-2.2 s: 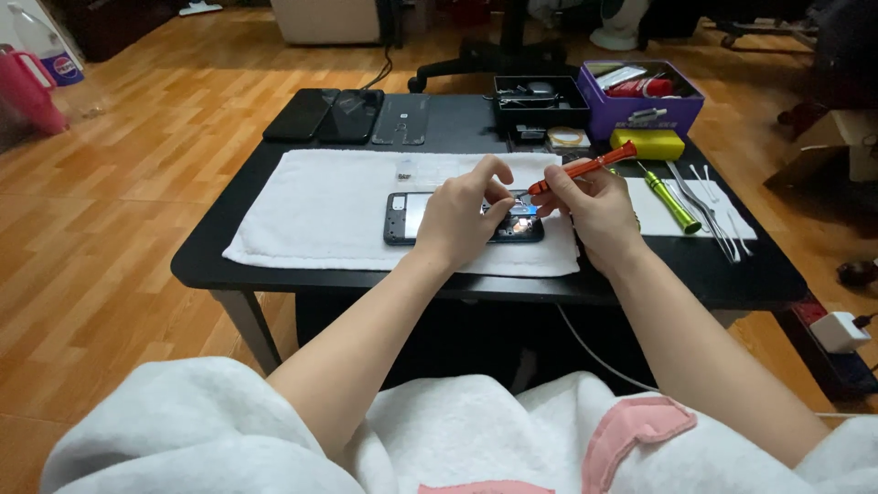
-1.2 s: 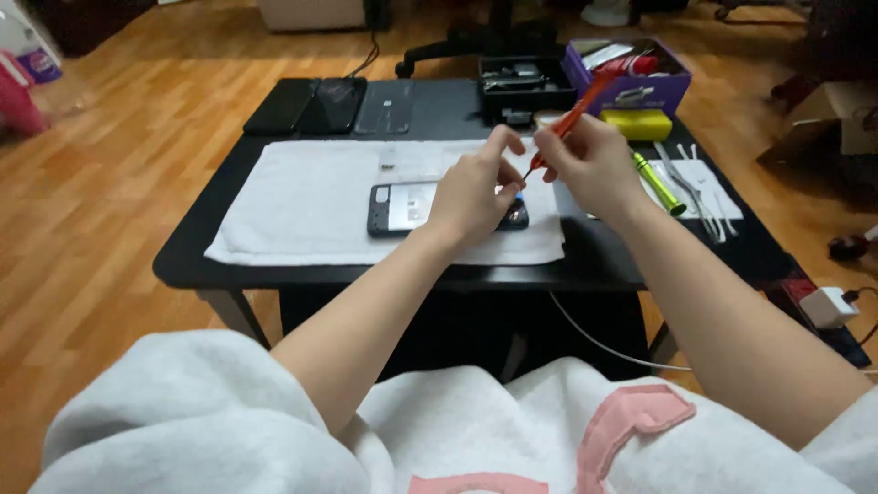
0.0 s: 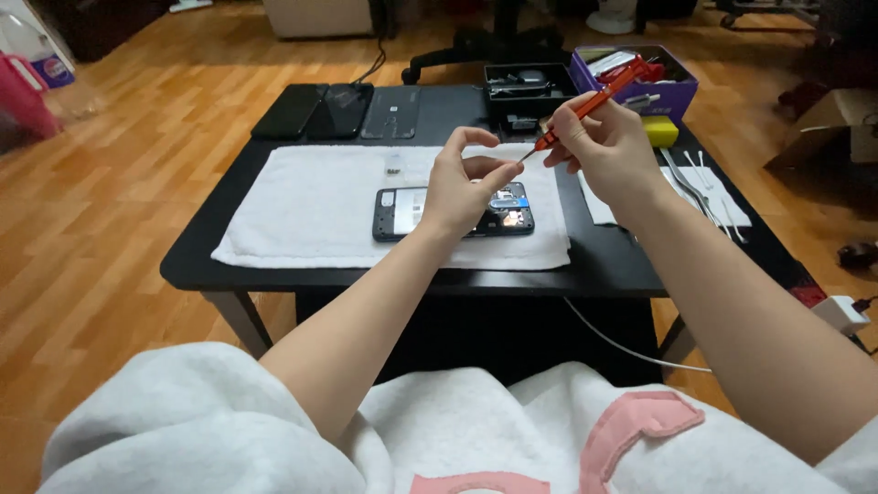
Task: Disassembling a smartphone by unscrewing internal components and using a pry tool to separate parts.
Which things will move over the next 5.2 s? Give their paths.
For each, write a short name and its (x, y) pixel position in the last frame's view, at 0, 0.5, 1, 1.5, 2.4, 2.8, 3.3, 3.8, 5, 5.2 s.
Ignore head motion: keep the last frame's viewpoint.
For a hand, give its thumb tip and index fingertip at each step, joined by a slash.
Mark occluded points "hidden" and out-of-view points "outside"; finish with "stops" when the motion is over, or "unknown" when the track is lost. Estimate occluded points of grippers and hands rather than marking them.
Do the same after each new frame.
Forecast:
red precision screwdriver: (583, 110) (586, 109) (589, 112) (565, 108) (567, 105) (556, 110) (547, 119) (547, 128) (547, 139) (545, 138)
left hand: (516, 171)/(497, 143) (512, 163)/(493, 146) (512, 168)/(496, 142) (517, 178)/(508, 151) (512, 174)/(505, 155) (514, 184)/(513, 163) (523, 196)/(532, 177) (511, 192)/(538, 191) (513, 194)/(533, 201) (511, 193)/(533, 196)
right hand: (555, 105)/(551, 121) (558, 106)/(553, 120) (560, 106)/(547, 122) (538, 116)/(537, 121) (535, 120)/(533, 119) (520, 132)/(523, 128) (520, 146)/(522, 142) (522, 150)/(527, 148) (523, 160)/(527, 158) (524, 161)/(527, 157)

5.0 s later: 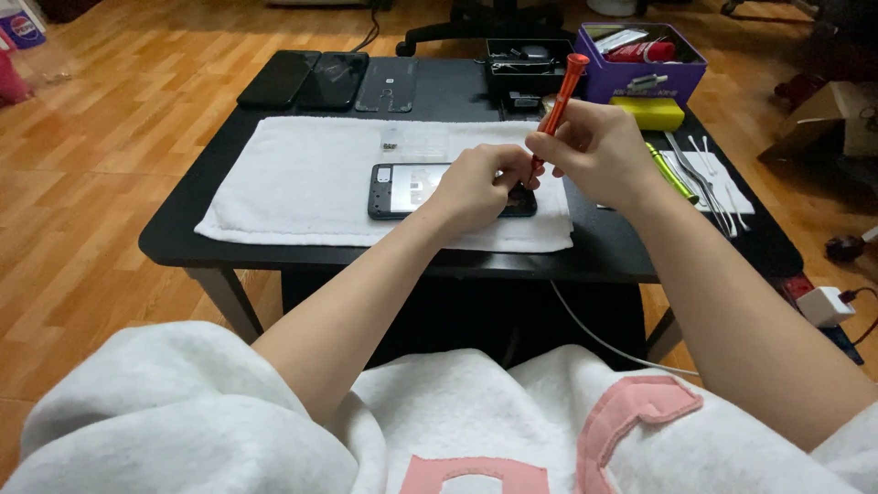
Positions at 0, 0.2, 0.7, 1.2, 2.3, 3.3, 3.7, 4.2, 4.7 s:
red precision screwdriver: (554, 117) (552, 116) (556, 117) (554, 117) (558, 114) (560, 126) (571, 128) (621, 132) (613, 135)
left hand: (516, 174)/(536, 183) (513, 174)/(536, 178) (490, 154)/(504, 125) (527, 191)/(528, 183) (524, 190)/(524, 191) (519, 188)/(526, 193) (540, 196)/(522, 166) (545, 216)/(524, 167) (540, 200)/(531, 168)
right hand: (529, 139)/(532, 136) (529, 140)/(533, 136) (529, 141)/(535, 137) (531, 142)/(534, 138) (532, 137)/(538, 137) (535, 152)/(544, 149) (537, 148)/(548, 144) (601, 127)/(595, 140) (587, 129)/(587, 141)

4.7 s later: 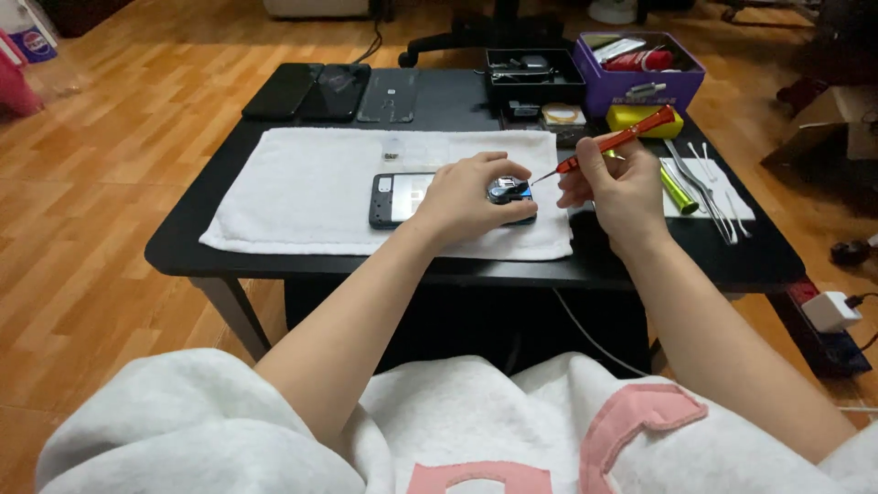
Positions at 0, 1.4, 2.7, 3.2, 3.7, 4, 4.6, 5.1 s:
red precision screwdriver: (609, 143) (601, 146) (594, 147) (559, 126) (541, 122) (544, 123) (554, 125) (562, 127)
left hand: (538, 207)/(529, 176) (525, 198)/(525, 193) (526, 200)/(525, 196) (523, 200)/(524, 195) (525, 198)/(525, 193) (521, 192)/(528, 192) (508, 189)/(532, 193) (510, 190)/(532, 193)
right hand: (583, 137)/(584, 149) (570, 141)/(572, 154) (560, 147)/(566, 159) (525, 147)/(544, 152) (524, 150)/(531, 146) (526, 151)/(533, 147) (535, 149)/(542, 146) (535, 152)/(544, 148)

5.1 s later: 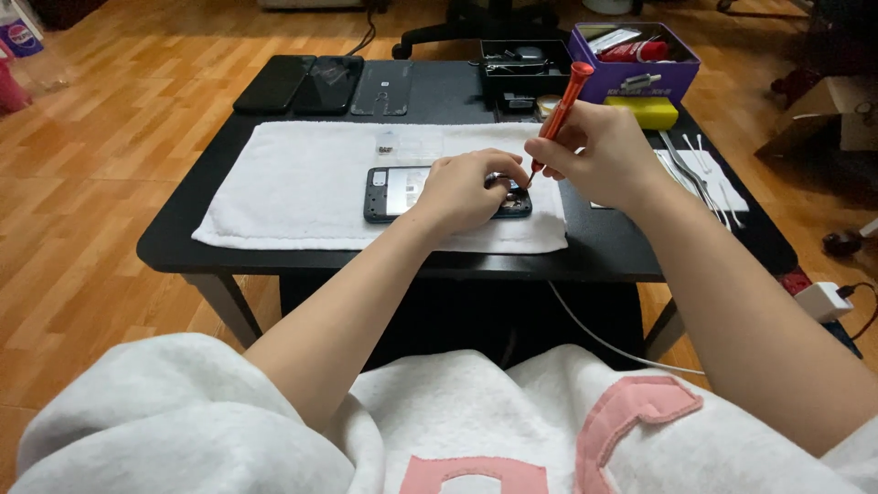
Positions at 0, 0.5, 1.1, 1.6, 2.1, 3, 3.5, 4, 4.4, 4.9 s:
red precision screwdriver: (557, 121) (556, 124) (563, 121) (560, 113) (562, 107) (559, 102) (551, 117) (549, 122) (539, 117) (546, 115)
left hand: (505, 185)/(527, 187) (511, 187)/(528, 185) (511, 191)/(527, 182) (525, 182)/(526, 188) (517, 186)/(520, 178) (520, 176)/(525, 168) (503, 186)/(532, 186) (503, 182)/(528, 175) (489, 173)/(496, 157) (487, 171)/(496, 157)
right hand: (530, 146)/(539, 142) (529, 150)/(536, 145) (533, 142)/(543, 140) (527, 136)/(537, 137) (527, 128)/(537, 128) (525, 123)/(532, 119) (528, 142)/(536, 140) (526, 148)/(532, 143) (515, 149)/(567, 34) (528, 147)/(557, 59)

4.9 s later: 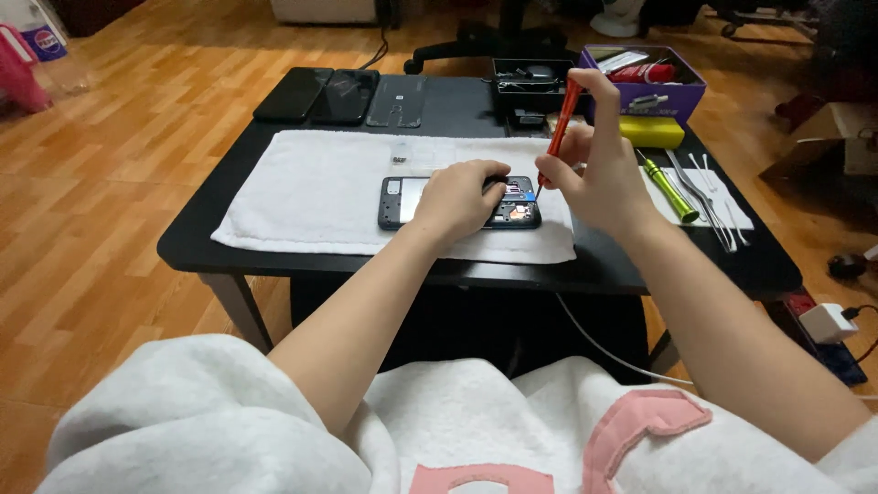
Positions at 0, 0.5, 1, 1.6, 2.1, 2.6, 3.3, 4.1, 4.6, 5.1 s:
right hand: (541, 161)/(571, 79) (533, 162)/(554, 79) (533, 163)/(556, 79) (522, 162)/(558, 76) (527, 163)/(566, 76) (523, 162)/(557, 75) (528, 160)/(554, 76) (547, 167)/(564, 79) (540, 167)/(542, 82) (518, 166)/(548, 79)

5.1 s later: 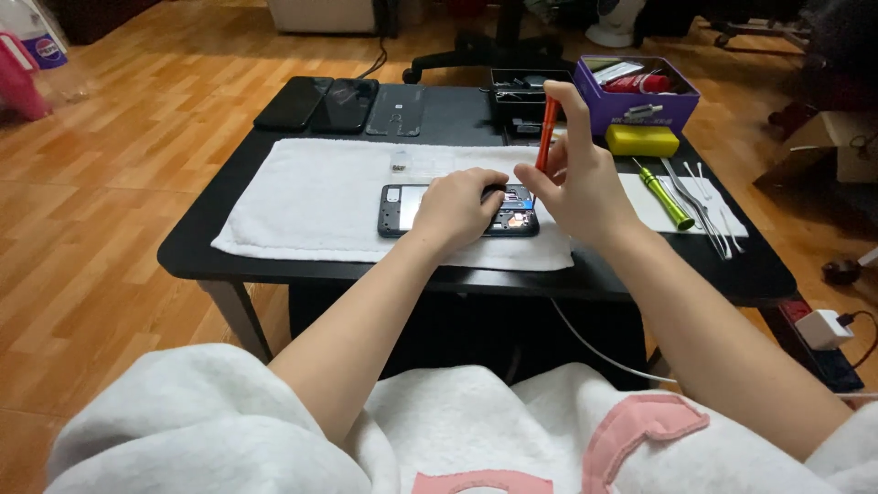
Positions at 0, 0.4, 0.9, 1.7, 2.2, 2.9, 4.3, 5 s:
red precision screwdriver: (545, 143) (541, 144) (540, 144) (545, 142) (550, 141) (543, 143) (593, 168) (585, 171)
left hand: (500, 192)/(507, 179) (499, 192)/(506, 180) (498, 192)/(506, 180) (499, 191)/(506, 180) (497, 192)/(507, 180) (499, 193)/(507, 180) (401, 144)/(415, 137) (396, 177)/(404, 172)
right hand: (517, 173)/(547, 89) (533, 176)/(542, 88) (540, 173)/(539, 92) (539, 174)/(548, 91) (546, 173)/(554, 88) (542, 176)/(545, 90) (571, 168)/(634, 135) (560, 175)/(620, 130)

